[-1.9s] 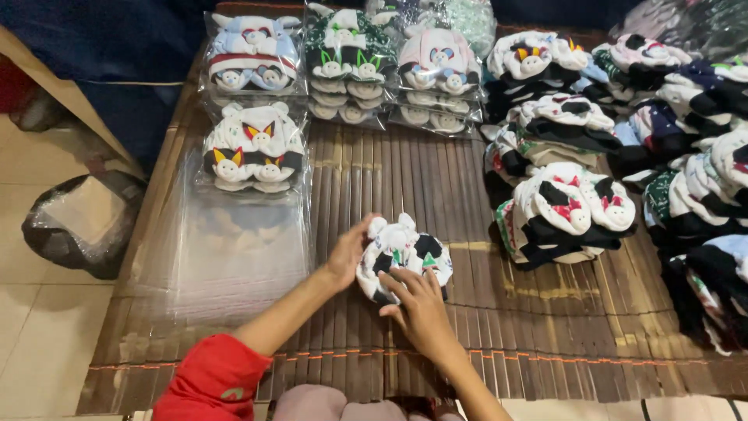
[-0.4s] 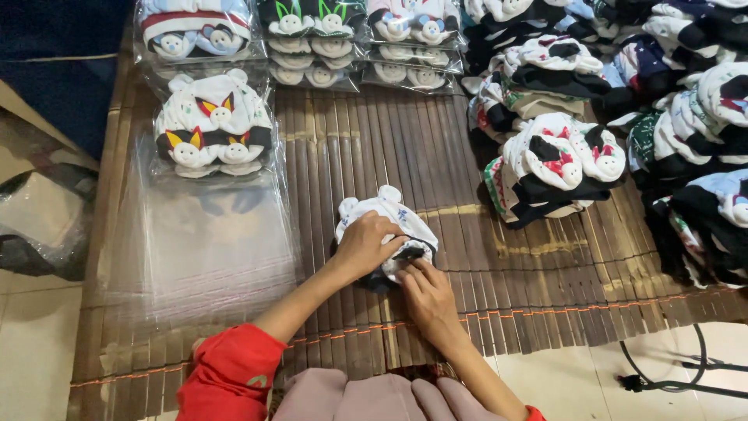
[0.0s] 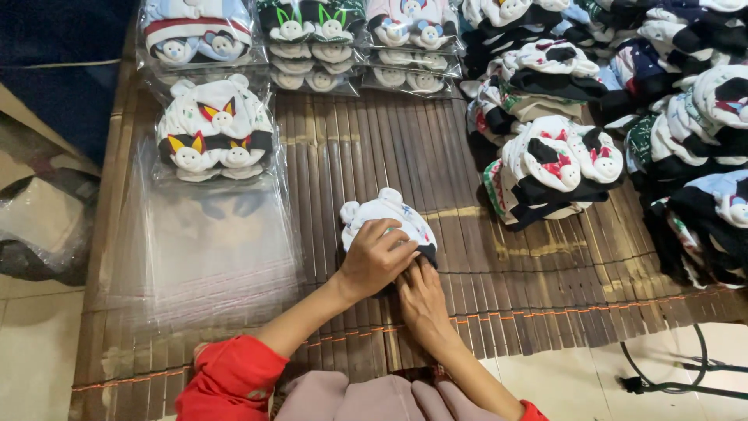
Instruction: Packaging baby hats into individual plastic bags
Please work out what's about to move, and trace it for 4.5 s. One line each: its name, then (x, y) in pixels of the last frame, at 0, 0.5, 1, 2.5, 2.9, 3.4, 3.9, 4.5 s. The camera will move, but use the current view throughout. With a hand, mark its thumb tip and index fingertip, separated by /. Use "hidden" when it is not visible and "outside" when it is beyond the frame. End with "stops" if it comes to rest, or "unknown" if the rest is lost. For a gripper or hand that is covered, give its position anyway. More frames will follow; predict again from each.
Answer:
left hand: (416, 246)/(415, 245) (387, 268)/(406, 250) (380, 285)/(379, 237) (371, 287)/(388, 271) (368, 289)/(372, 274) (375, 284)/(373, 284) (391, 301)/(384, 256) (372, 271)/(382, 261)
right hand: (401, 287)/(396, 272) (415, 292)/(400, 274) (397, 294)/(387, 265) (376, 307)/(368, 288) (398, 307)/(388, 296) (389, 306)/(385, 298) (388, 302)/(390, 273) (399, 300)/(400, 287)

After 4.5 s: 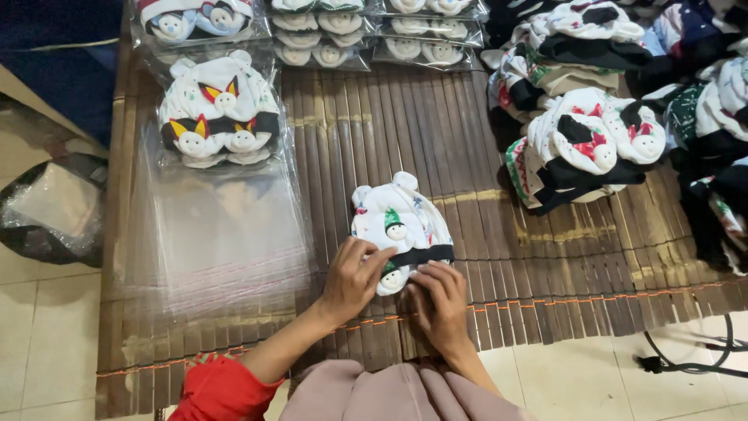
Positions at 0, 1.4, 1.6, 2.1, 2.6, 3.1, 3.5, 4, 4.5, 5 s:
white bear-ear baby hat set with green snowman faces: (401, 228) (397, 223) (398, 224) (396, 230) (395, 231) (423, 229) (449, 228) stops
clear plastic bag: hidden hidden hidden hidden hidden hidden hidden (238, 232) (235, 235) (355, 245)
left hand: (383, 260)/(393, 249) (412, 277)/(425, 252) (416, 278)/(419, 258) (396, 268)/(398, 263) (282, 251)/(267, 236) (273, 240)/(271, 241) (283, 228)/(280, 228) (277, 223)/(279, 223) (258, 197)/(233, 170) (294, 211)/(279, 190)
right hand: (411, 289)/(413, 276) (427, 264)/(427, 265) (426, 254)/(430, 254) (424, 268)/(422, 255) (425, 242)/(439, 228) (460, 230)/(468, 227) (428, 239)/(429, 225) (302, 240)/(297, 219) (315, 245)/(303, 232) (414, 265)/(413, 239)

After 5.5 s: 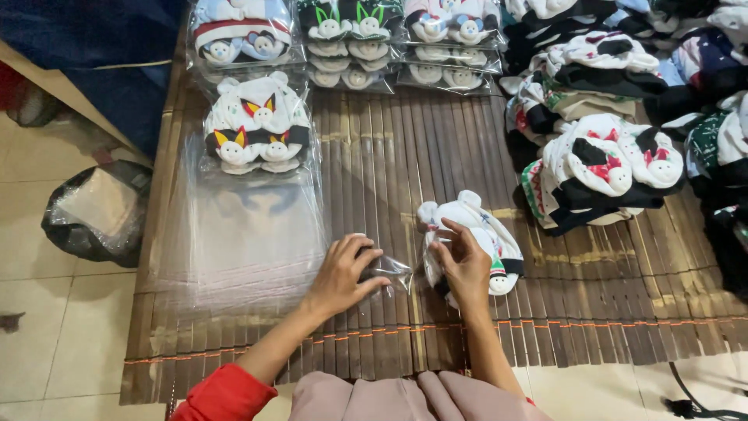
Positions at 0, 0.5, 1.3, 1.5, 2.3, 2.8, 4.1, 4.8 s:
white bear-ear baby hat set with green snowman faces: (472, 246) (459, 246) (449, 244) (448, 243) (446, 241) (412, 310) (396, 253) (406, 260)
clear plastic bag: (376, 222) (367, 208) (365, 217) (368, 215) (366, 218) (357, 225) (377, 221) (385, 221)
left hand: (389, 279)/(381, 253) (388, 281)/(380, 256) (381, 266)/(380, 269) (377, 265)/(384, 265) (370, 277)/(392, 261) (369, 281)/(385, 257) (386, 296)/(412, 267) (380, 302)/(412, 274)
right hand: (430, 245)/(441, 218) (471, 247)/(485, 227) (440, 278)/(454, 264) (414, 301)/(440, 264) (457, 291)/(462, 264) (441, 363)/(425, 330) (399, 304)/(413, 267) (417, 320)/(407, 293)

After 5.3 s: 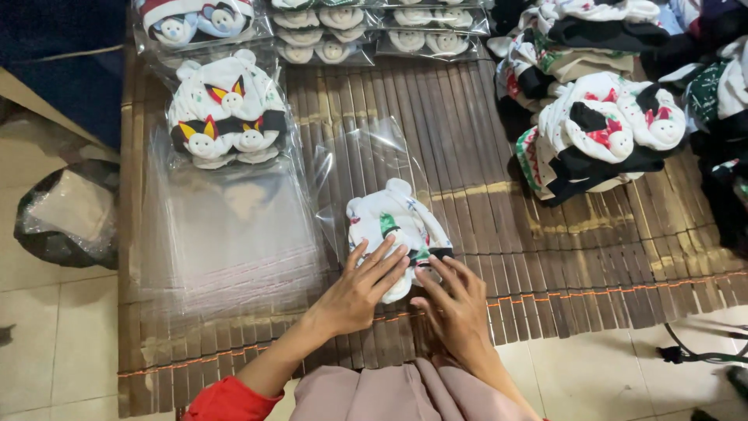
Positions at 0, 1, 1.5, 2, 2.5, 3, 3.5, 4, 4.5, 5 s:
white bear-ear baby hat set with green snowman faces: (397, 234) (383, 220) (368, 186) (358, 178) (392, 182) (392, 182) (392, 182) (396, 182) stops
clear plastic bag: (380, 205) (375, 208) (372, 202) (366, 196) (395, 211) (395, 208) (395, 208) (401, 209) (400, 191) (401, 188)
left hand: (380, 290)/(405, 259) (387, 286)/(403, 257) (379, 285)/(404, 257) (379, 279)/(406, 257) (376, 287)/(399, 253) (383, 272)/(383, 243) (360, 242)/(334, 206) (365, 245)/(330, 204) (355, 232)/(331, 181) (352, 225)/(354, 216)
right hand: (412, 300)/(418, 273) (392, 286)/(387, 264) (377, 237)/(353, 209) (381, 241)/(371, 199) (412, 277)/(434, 227) (469, 225)/(472, 223) (453, 215)/(462, 193) (454, 218)/(462, 190) (463, 206)/(467, 183) (463, 212)/(464, 204)

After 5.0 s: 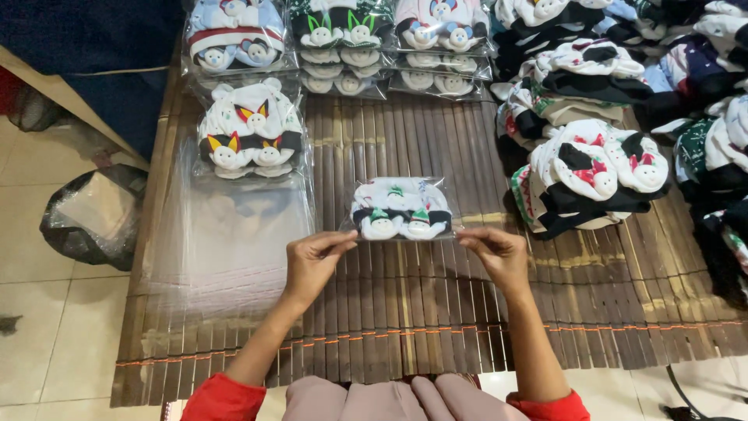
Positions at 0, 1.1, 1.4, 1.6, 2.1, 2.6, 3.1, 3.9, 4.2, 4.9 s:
white bear-ear baby hat set with green snowman faces: (400, 209) (398, 229) (415, 178) (435, 96) outside outside stops
clear plastic bag: (401, 213) (399, 232) (415, 181) (435, 99) outside outside stops
white knot-ear baby hat with red bow and black brim: (596, 167) (596, 167) (596, 167) (596, 167) (596, 167) (596, 167) (596, 167) (625, 165) (628, 160) (486, 217)
white baby bootie with red-trimmed face: (640, 160) (640, 160) (640, 160) (640, 160) (640, 160) (640, 160) (640, 160) (679, 160) (637, 175) (529, 214)
left hand: (353, 245)/(355, 235) (356, 260)/(343, 238) (369, 210)/(368, 187) (388, 129)/(388, 106) (405, 22)/(413, 1) (424, 68)/(418, 26) (504, 212)/(513, 187) (581, 215)/(593, 178) (594, 169)/(604, 164) (456, 179)/(478, 184)
right hand: (459, 242)/(460, 234) (447, 250)/(451, 233) (467, 199)/(472, 180) (475, 121)/(494, 95) (491, 24)/outside (444, 59)/(449, 25) (548, 229)/(600, 169) (611, 192)/(626, 160) (663, 178)/(661, 164) (486, 267)/(478, 234)

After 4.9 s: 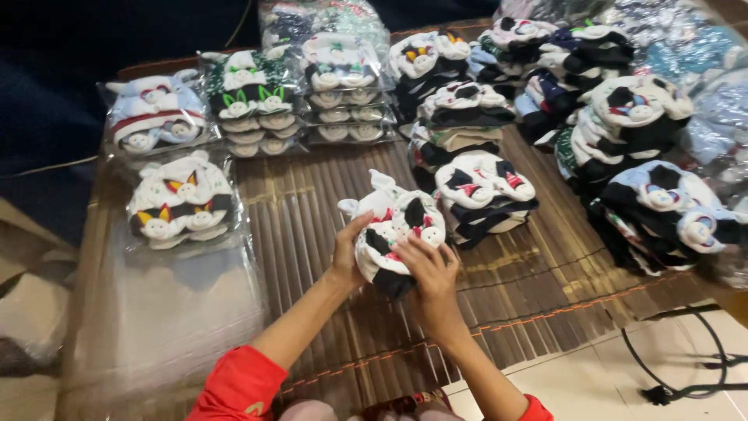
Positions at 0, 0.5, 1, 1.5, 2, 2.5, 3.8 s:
white knot-ear baby hat with red bow and black brim: (395, 230) (331, 267) (322, 264) (331, 259) (332, 261) (330, 262) (323, 261)
white baby bootie with red-trimmed face: (422, 220) (350, 254) (344, 255) (374, 237) (391, 237) (390, 238) hidden
left hand: (369, 206)/(392, 209) (301, 259)/(280, 228) (353, 317)/(334, 258) (358, 309)/(359, 276) (347, 279)/(350, 276) (341, 286)/(346, 291) (349, 276)/(363, 260)
right hand: (406, 274)/(388, 244) (352, 308)/(349, 283) (357, 289)/(350, 255) (392, 254)/(389, 242) (410, 250)/(408, 240) (411, 250)/(408, 239) (356, 297)/(352, 287)

